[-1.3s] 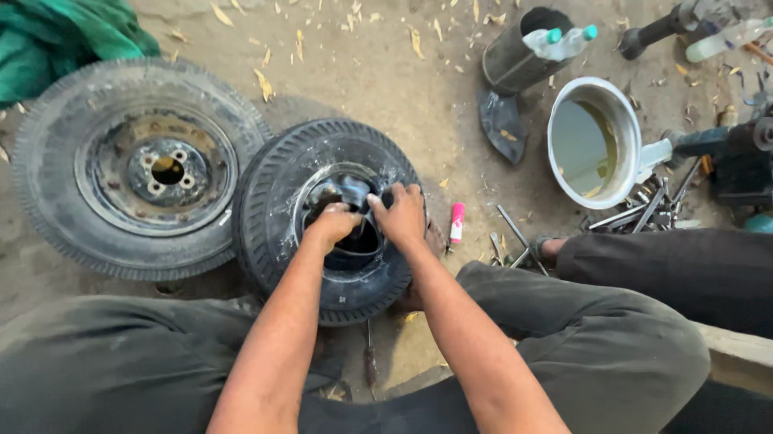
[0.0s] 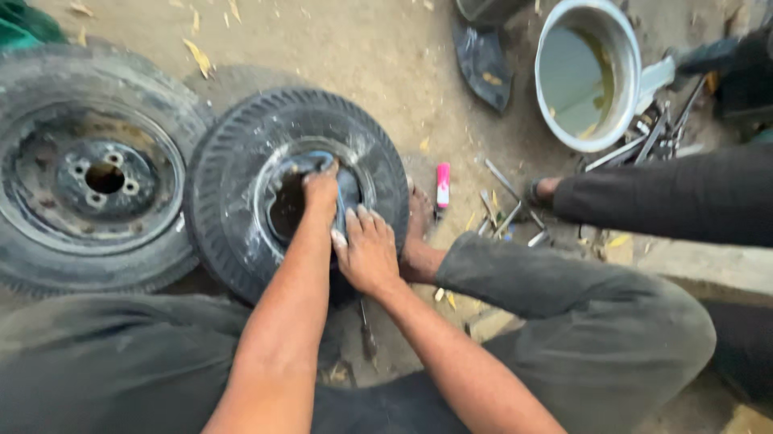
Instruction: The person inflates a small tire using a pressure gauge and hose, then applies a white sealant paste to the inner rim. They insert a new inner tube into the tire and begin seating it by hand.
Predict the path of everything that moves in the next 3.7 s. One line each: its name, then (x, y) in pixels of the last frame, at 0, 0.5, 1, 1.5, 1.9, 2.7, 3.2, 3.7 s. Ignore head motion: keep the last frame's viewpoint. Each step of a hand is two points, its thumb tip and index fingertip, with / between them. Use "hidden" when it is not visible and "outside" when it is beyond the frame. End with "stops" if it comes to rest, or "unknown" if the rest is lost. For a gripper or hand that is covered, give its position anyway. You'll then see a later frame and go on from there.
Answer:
left hand: (343, 152)/(340, 153) (355, 171)/(329, 161) (349, 162)/(318, 175) (353, 188)/(326, 183) (350, 170)/(318, 169) (344, 177)/(339, 173) (348, 167)/(339, 164) (355, 178)/(321, 172)
right hand: (337, 237)/(351, 212) (327, 260)/(346, 212) (328, 258)/(342, 205) (321, 274)/(340, 216) (323, 263)/(340, 202) (317, 247)/(329, 184) (347, 212)/(343, 177) (360, 212)/(416, 164)

